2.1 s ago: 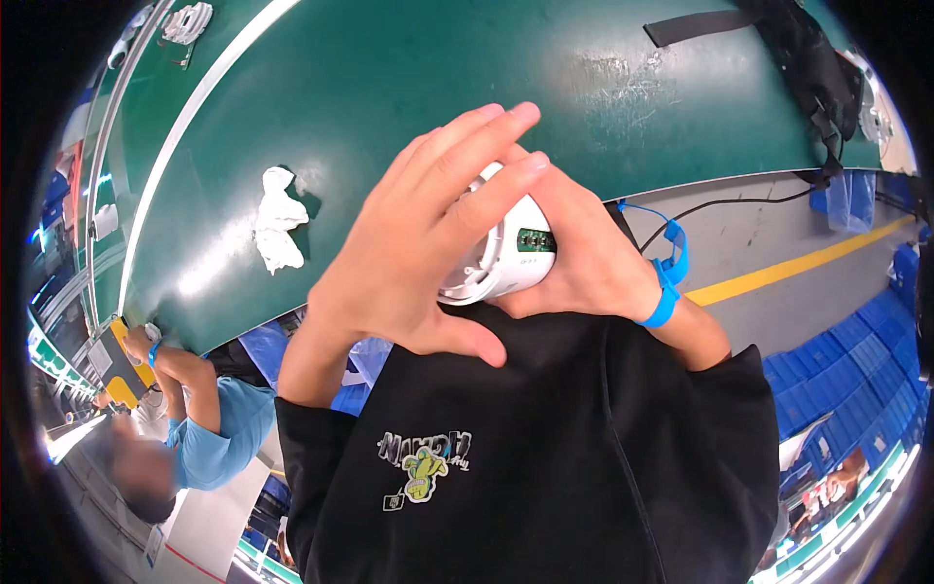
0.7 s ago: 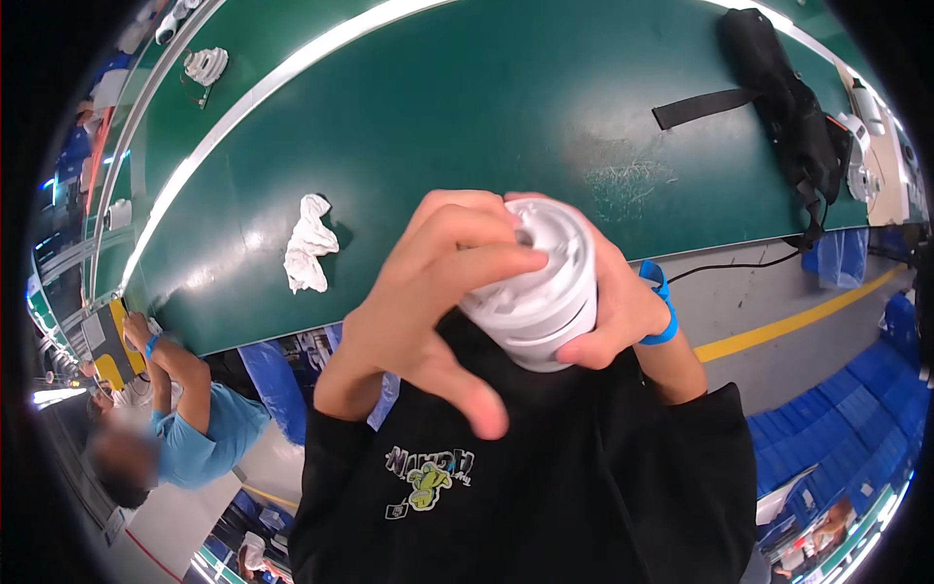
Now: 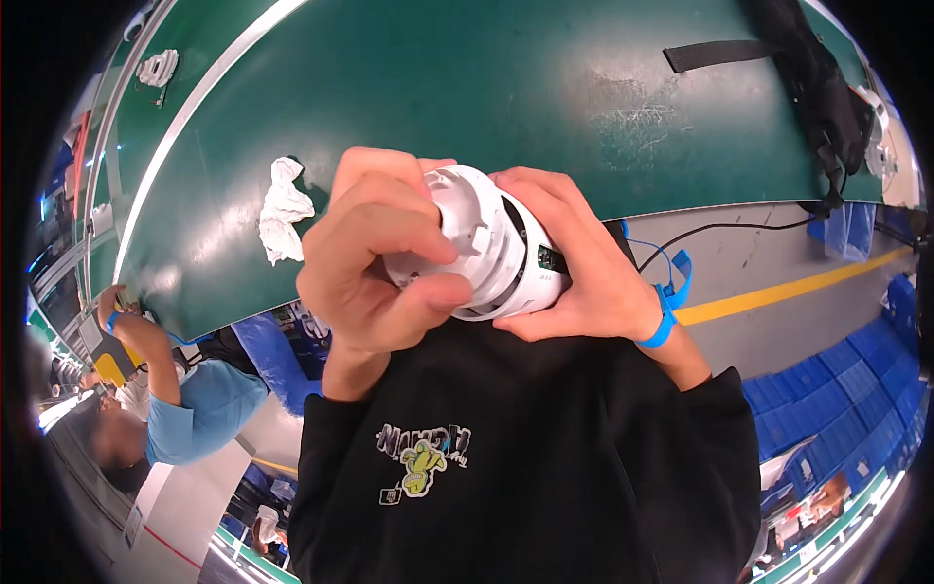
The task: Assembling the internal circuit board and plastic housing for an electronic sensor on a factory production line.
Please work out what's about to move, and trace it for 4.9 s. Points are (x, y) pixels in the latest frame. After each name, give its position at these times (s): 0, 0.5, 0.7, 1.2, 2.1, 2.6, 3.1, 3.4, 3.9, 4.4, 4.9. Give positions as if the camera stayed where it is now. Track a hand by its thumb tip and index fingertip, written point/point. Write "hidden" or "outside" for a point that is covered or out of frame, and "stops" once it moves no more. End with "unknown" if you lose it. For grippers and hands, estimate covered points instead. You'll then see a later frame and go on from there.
white cylindrical housing with black tip: (534, 270) (545, 270) (547, 279) (530, 283) (568, 254) (584, 259) (590, 210) (591, 195) (602, 186) (594, 202) (599, 221)
white ribbed inner module: (460, 241) (473, 244) (481, 240) (485, 215) (532, 168) (583, 159) (527, 177) (508, 206) (534, 209) stops
left hand: (484, 295)/(439, 238) (497, 322)/(451, 206) (490, 345)/(504, 179) (480, 326)/(492, 129) (584, 130)/(560, 68) (574, 196)/(573, 98) (534, 257)/(547, 96) (534, 301)/(517, 108) (523, 266)/(538, 144) (504, 261)/(561, 146) (532, 282)/(568, 145)
right hand: (504, 328)/(493, 188) (510, 307)/(516, 184) (510, 316)/(519, 173) (519, 333)/(512, 181) (557, 294)/(560, 150) (599, 286)/(564, 151) (546, 244)/(591, 142) (565, 207)/(589, 182) (567, 203)/(601, 161) (563, 237)/(572, 142) (566, 266)/(573, 138)

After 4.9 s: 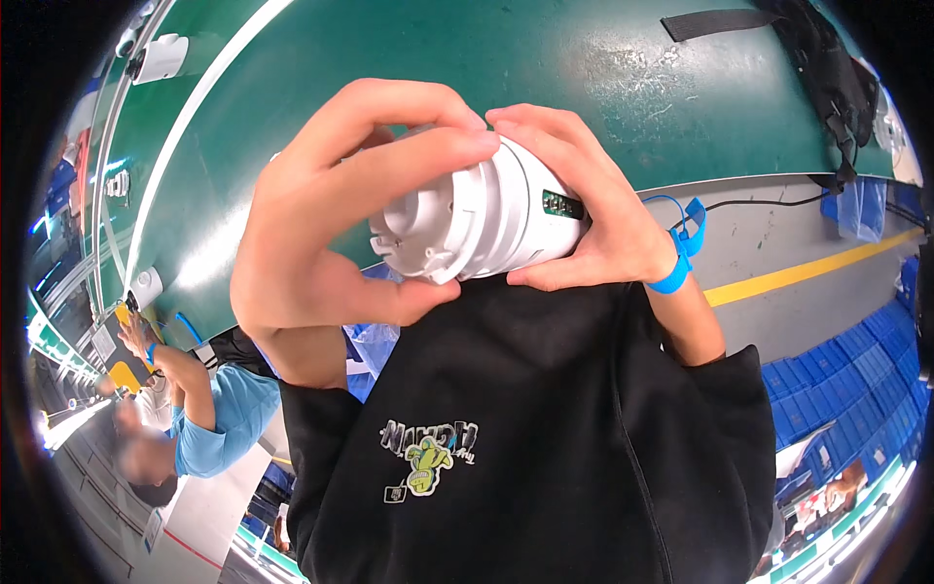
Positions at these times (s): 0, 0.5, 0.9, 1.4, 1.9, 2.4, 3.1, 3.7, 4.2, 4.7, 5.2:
white cylindrical housing with black tip: (543, 219) (543, 221) (578, 238) (619, 261) (633, 268) (682, 273) (764, 282) (801, 276) (797, 262) (828, 229) (684, 29)
white ribbed inner module: (445, 222) (441, 225) (548, 241) (553, 272) (572, 271) (646, 272) (763, 300) (754, 272) (752, 214) (766, 193) (625, 62)
left hand: (451, 296)/(469, 142) (457, 288)/(477, 173) (541, 309)/(604, 245) (551, 295)/(607, 242) (590, 307)/(627, 247) (644, 309)/(666, 235) (769, 353)/(785, 292) (778, 322)/(812, 262) (772, 246)/(805, 223) (788, 249)/(813, 157) (690, 96)/(649, 40)
right hand: (516, 269)/(498, 131) (523, 273)/(499, 140) (582, 289)/(578, 151) (591, 302)/(579, 173) (604, 307)/(593, 183) (648, 316)/(642, 186) (736, 336)/(706, 208) (769, 311)/(724, 205) (747, 286)/(741, 178) (758, 258)/(781, 144) unknown

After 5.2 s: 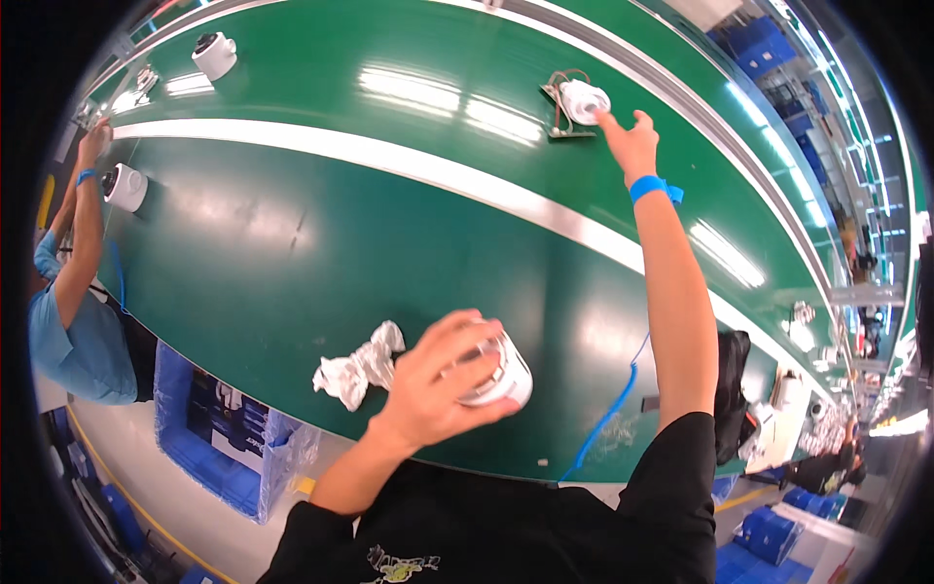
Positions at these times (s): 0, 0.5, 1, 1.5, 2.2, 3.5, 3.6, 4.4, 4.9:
white cylindrical housing with black tip: (501, 377) (510, 342) (556, 456) (626, 495) (613, 286) (555, 120) stops
white ribbed inner module: (474, 362) (490, 339) (535, 384) hidden hidden hidden hidden hidden hidden
white motor module with wired circuit boards: (581, 102) (637, 154) (680, 369) (680, 393) stops
left hand: (509, 398)/(495, 359) (518, 371)/(501, 329) (553, 401)/(541, 376) (591, 472)/(604, 416) (617, 261)/(613, 213) (605, 310)/(602, 306) (609, 322)/(608, 316) (598, 324)/(597, 314) (594, 317)/(594, 310)
right hand: (592, 112)/(638, 115) (636, 159)/(649, 147) (669, 388)/(701, 365) (595, 516)/(626, 432) (585, 323)/(592, 300) (575, 356)/(576, 358) (553, 316)/(565, 322) (506, 306)/(522, 312) (493, 299)/(511, 307)

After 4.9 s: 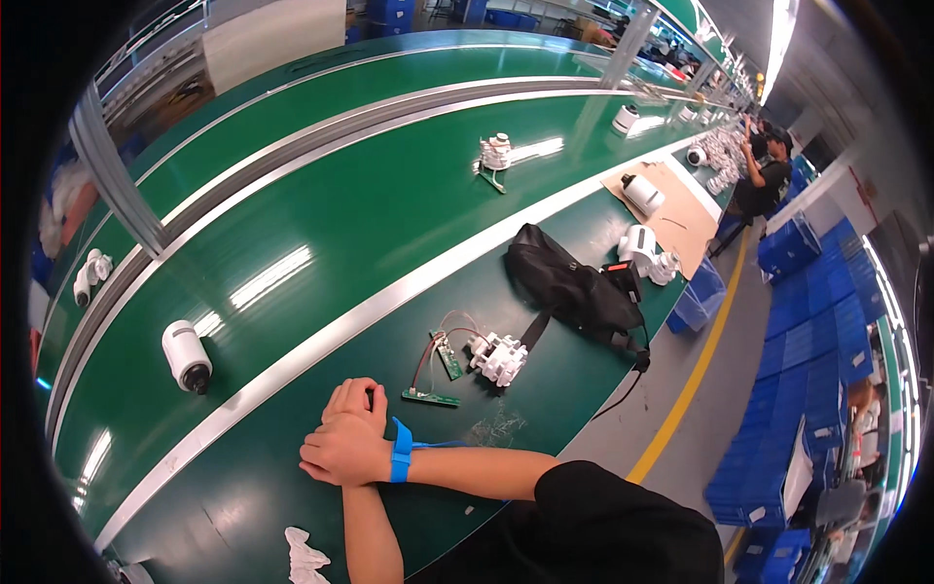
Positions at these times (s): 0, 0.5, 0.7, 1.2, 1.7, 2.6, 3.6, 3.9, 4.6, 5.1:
white motor module with wired circuit boards: (495, 152) (495, 152) (495, 152) (495, 152) (495, 152) (459, 169) (532, 233) (516, 239) (506, 303) (506, 303)
left hand: (380, 392)/(371, 390) (383, 390)/(375, 390) (383, 392)/(374, 392) (385, 389)/(375, 389) (381, 370)/(378, 374) (385, 367)/(381, 375) outside (316, 563)/(296, 564) unknown
right hand: (308, 464)/(323, 455) (309, 466)/(327, 457) (311, 468)/(327, 458) (313, 465)/(329, 454) (503, 152)/(511, 117) (444, 192)/(476, 143) (526, 268)/(525, 234) (530, 276)/(524, 231) (518, 360)/(502, 343) (512, 402)/(520, 351)

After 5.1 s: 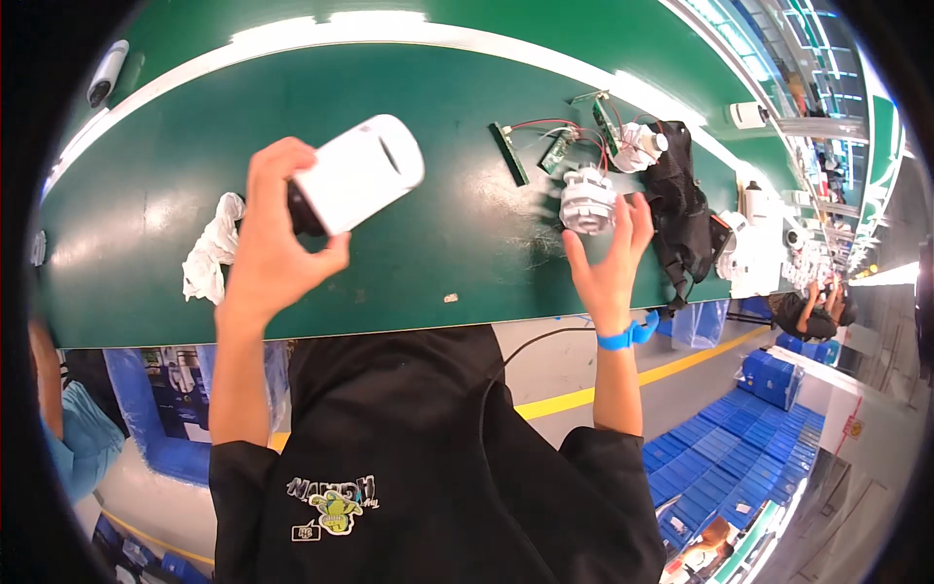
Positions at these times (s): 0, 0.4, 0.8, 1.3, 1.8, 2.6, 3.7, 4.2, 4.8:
white motor module with wired circuit boards: (588, 201) (588, 201) (572, 212) (593, 214) (500, 184) (478, 182) (452, 194) (461, 182) (455, 181)
white cylindrical housing with black tip: (355, 175) (374, 177) (358, 192) (350, 196) (367, 224) (367, 226) (386, 241) (394, 228) (382, 219)
left hand: (331, 231)/(310, 153) (362, 222)/(364, 129) (357, 240)/(344, 147) (356, 246)/(340, 152) (360, 264)/(370, 175) (344, 266)/(370, 179) (395, 296)/(398, 194) (396, 267)/(399, 182) (391, 263)/(380, 169)
right hand: (570, 232)/(626, 191) (495, 188)/(521, 171) (555, 165)/(551, 156) (593, 161)/(601, 128) (466, 274)/(456, 257) (443, 306)/(430, 295) (393, 298)/(415, 286) (445, 240)/(456, 230) (463, 224)/(473, 210)

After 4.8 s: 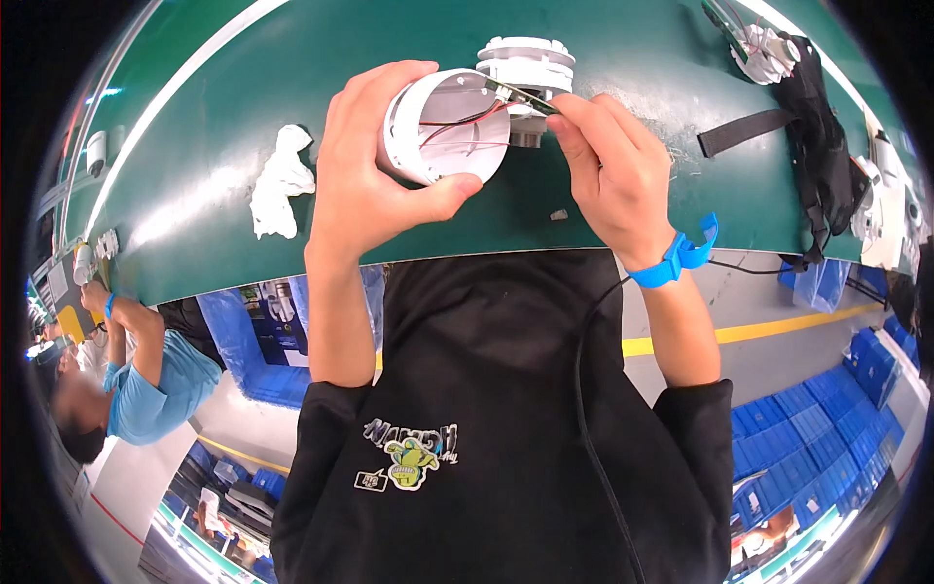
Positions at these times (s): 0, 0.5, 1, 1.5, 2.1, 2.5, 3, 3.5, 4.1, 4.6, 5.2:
white motor module with wired circuit boards: (525, 76) (526, 77) (528, 77) (527, 76) (522, 72) (516, 71) (511, 89) (529, 80) (487, 72) stops
white cylindrical housing with black tip: (444, 130) (444, 131) (446, 131) (444, 129) (442, 127) (442, 130) (448, 128) (447, 118) (437, 111) (435, 122) (428, 127)
right hand: (549, 128)/(557, 110) (543, 126)/(547, 107) (575, 128)/(562, 110) (570, 122)/(558, 104) (568, 119)/(561, 107) (550, 100)/(544, 89) (520, 108)/(498, 54) (499, 77)/(457, 49) (468, 148)/(420, 26) (465, 151)/(391, 39) (464, 121)/outside

